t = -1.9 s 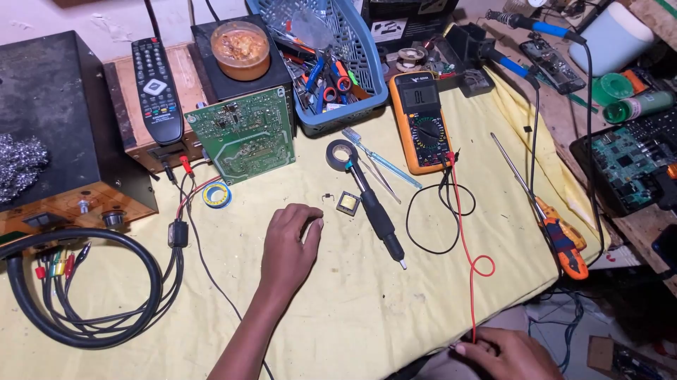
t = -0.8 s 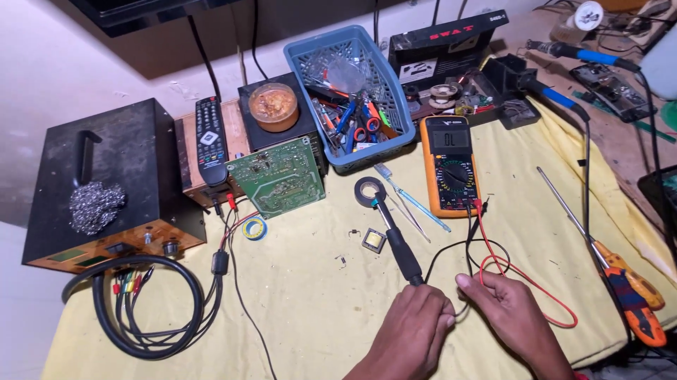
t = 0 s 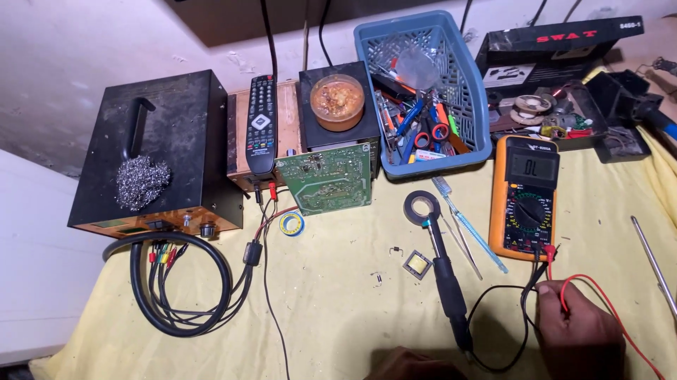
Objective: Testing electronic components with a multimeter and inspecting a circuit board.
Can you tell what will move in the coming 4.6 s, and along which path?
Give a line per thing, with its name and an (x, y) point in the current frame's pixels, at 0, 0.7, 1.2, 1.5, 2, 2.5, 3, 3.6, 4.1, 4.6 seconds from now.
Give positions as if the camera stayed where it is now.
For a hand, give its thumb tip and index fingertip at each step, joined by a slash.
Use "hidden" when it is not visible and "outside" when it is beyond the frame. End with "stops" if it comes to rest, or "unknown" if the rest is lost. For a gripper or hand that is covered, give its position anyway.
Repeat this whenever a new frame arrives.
red test probe with lead: (566, 301) (587, 311) (663, 372) (506, 366) (487, 286) (552, 367) (476, 372) (489, 338) (483, 344) outside
black test probe with lead: (535, 278) (554, 289) (596, 350) outside outside (399, 359) (396, 342) (401, 362) (395, 358) (391, 348)
left hand: outside/(467, 378) outside/(453, 375) (465, 379)/(465, 353) (452, 364)/(464, 351) (410, 363)/(431, 346) (420, 342)/(417, 352) (406, 329)/(415, 339) (414, 345)/(428, 336) (404, 336)/(421, 325) (401, 313)/(407, 292)
right hand: (547, 290)/(544, 297) (552, 305)/(558, 318) (621, 372)/(623, 376) (475, 377)/outside (485, 282)/(455, 270) (382, 323)/(361, 324) (497, 349)/(476, 333) (466, 368)/(457, 349) (485, 379)/(474, 369) outside

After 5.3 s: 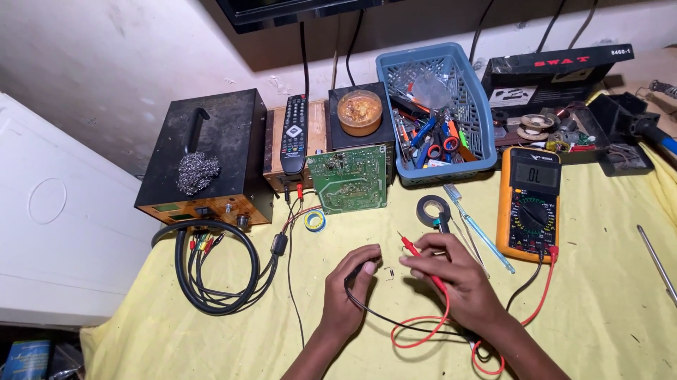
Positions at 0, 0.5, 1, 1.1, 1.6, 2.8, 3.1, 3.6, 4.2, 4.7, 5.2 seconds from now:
red test probe with lead: (421, 261) (397, 250) (392, 252) (396, 249) (407, 248) (412, 250) (411, 250) (416, 239) (419, 250) (405, 269) (398, 262)
small black diode: (391, 272) hidden hidden hidden (387, 252) (388, 256) (388, 257) (383, 249) (370, 243) stops
left hand: (371, 261)/(381, 251) (361, 259)/(373, 249) (355, 255)/(369, 246) (363, 256)/(367, 247) (370, 259)/(367, 252) (382, 268)/(379, 258) (382, 268)/(380, 259) (378, 263)/(377, 255) (369, 256)/(368, 249) (367, 257)/(366, 249) (371, 260)/(372, 252)
right hand: (418, 270)/(401, 255) (395, 274)/(398, 275) (393, 271)/(393, 275) (392, 267)/(393, 270) (397, 262)/(393, 258) (399, 264)/(394, 259) (399, 265)/(394, 261) (411, 259)/(404, 230) (417, 256)/(403, 246) (399, 271)/(385, 239) (398, 265)/(381, 243)

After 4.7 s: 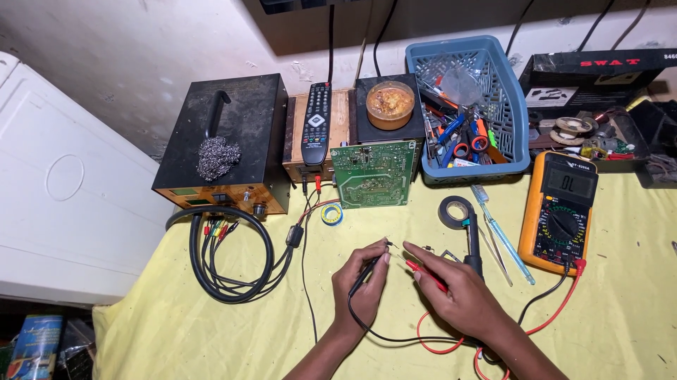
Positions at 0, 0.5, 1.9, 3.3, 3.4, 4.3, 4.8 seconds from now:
orange digital multimeter: (560, 212) (560, 212) (560, 212) (558, 212) (559, 214) (529, 207) (529, 208)
red test probe with lead: (425, 274) (419, 267) (420, 268) (596, 219) (587, 235) (562, 202) (621, 211)
black test probe with lead: (365, 274) (370, 275) (367, 272) (374, 286) (374, 285) (378, 284) (373, 279)
small black diode: (389, 244) (395, 245) (389, 244) (402, 257) (401, 257) (403, 257) (396, 252)
left hand: (387, 259)/(387, 251) (392, 263)/(393, 254) (388, 259)/(389, 251) (400, 272)/(399, 266) (400, 272)/(400, 265) (402, 270)/(402, 266) (396, 265)/(396, 259)
right hand: (419, 276)/(405, 242) (419, 270)/(402, 246) (421, 271)/(405, 246) (575, 208)/(568, 216) (578, 210)/(569, 214) (549, 201)/(535, 191) (623, 188)/(598, 169)

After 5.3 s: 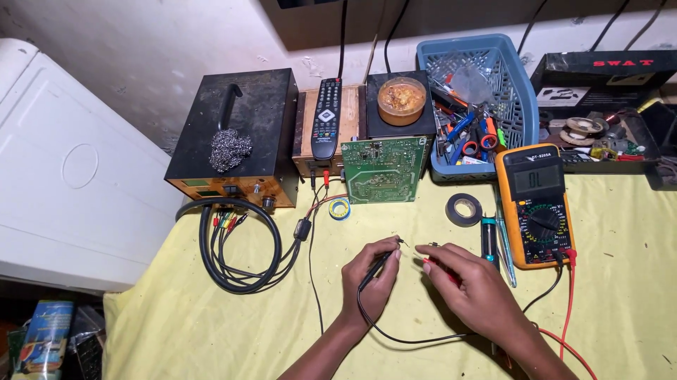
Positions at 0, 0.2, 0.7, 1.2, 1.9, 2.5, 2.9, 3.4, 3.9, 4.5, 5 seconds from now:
red test probe with lead: (441, 272) (431, 274) (429, 265) (432, 261) (432, 262) (431, 263) (431, 264) (431, 270) (438, 267) (434, 263) (443, 262)
black test probe with lead: (374, 269) (378, 273) (379, 273) (380, 275) (379, 276) (379, 275) (379, 275) (374, 272) (381, 274) (389, 274) (381, 269)
small black diode: (401, 241) (404, 243) (405, 244) (408, 244) (408, 245) (407, 245) (407, 246) (400, 245) (414, 264) (422, 256) (412, 244)
left hand: (397, 254)/(397, 248) (399, 257)/(400, 250) (401, 258)/(402, 252) (401, 259)/(403, 254) (401, 259)/(403, 254) (401, 259)/(402, 254) (400, 259)/(402, 254) (397, 256)/(399, 252) (411, 271)/(408, 262) (414, 270)/(413, 261) (403, 260)/(401, 255)
right hand: (427, 266)/(416, 248) (421, 272)/(411, 241) (423, 266)/(413, 245) (425, 263)/(414, 245) (424, 264)/(413, 246) (424, 265)/(412, 247) (424, 266)/(411, 248) (420, 269)/(410, 246) (421, 268)/(412, 257) (430, 265)/(422, 251) (435, 256)/(420, 242)

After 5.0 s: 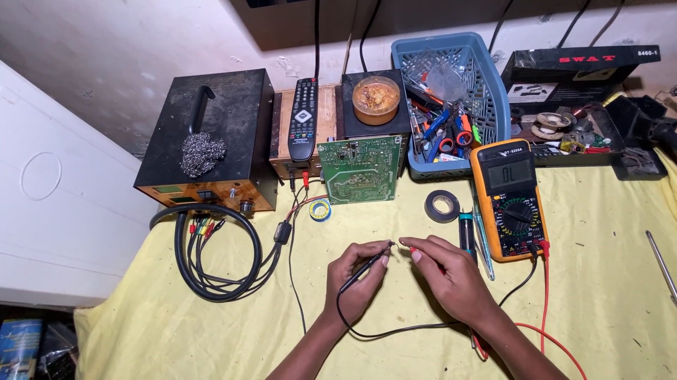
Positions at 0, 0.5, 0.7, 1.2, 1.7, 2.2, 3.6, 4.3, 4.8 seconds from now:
black test probe with lead: (363, 269) (370, 280) (371, 280) (369, 279) (368, 280) (370, 283) (364, 277) stops

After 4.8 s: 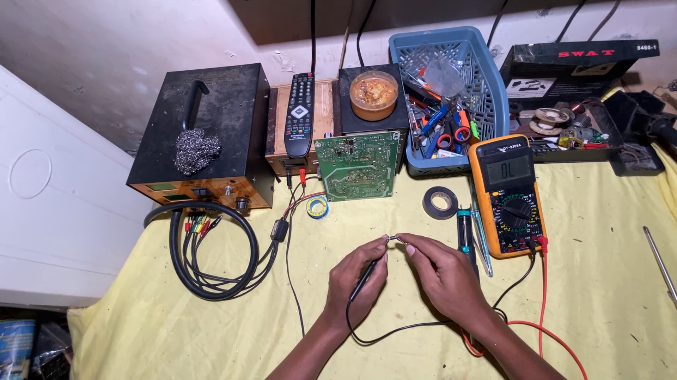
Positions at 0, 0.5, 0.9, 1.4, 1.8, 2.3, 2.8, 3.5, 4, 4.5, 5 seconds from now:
red test probe with lead: (422, 256) (422, 257) (423, 257) (422, 258) (421, 258) (422, 258) (434, 242) (418, 242) (416, 252) (414, 254) (427, 261)
black test probe with lead: (365, 277) (365, 277) (364, 276) (365, 276) (365, 277) (365, 276) (357, 266) (356, 262) (370, 273) (369, 273) (353, 261)
small black diode: (392, 237) (391, 238) (392, 238) (392, 238) (393, 238) (392, 237) (377, 235) (369, 232) stops
small black diode with bent leads: hidden hidden hidden hidden hidden hidden (413, 239) (407, 237) (399, 246) (397, 250) (385, 235)
left hand: (386, 258)/(384, 254) (385, 258)/(383, 252) (385, 258)/(383, 253) (386, 258)/(384, 254) (386, 258)/(384, 254) (386, 258)/(384, 254) (368, 253)/(369, 248) (367, 252)/(367, 246) (394, 267)/(392, 255) (391, 265)/(392, 256) (379, 254)/(374, 248)
right hand: (410, 251)/(399, 236) (410, 251)/(399, 237) (410, 251)/(399, 237) (411, 251)/(400, 236) (411, 251)/(400, 236) (411, 252)/(399, 235) (427, 244)/(423, 234) (414, 244)/(417, 242) (406, 251)/(406, 243) (405, 253)/(405, 244) (409, 254)/(400, 238)

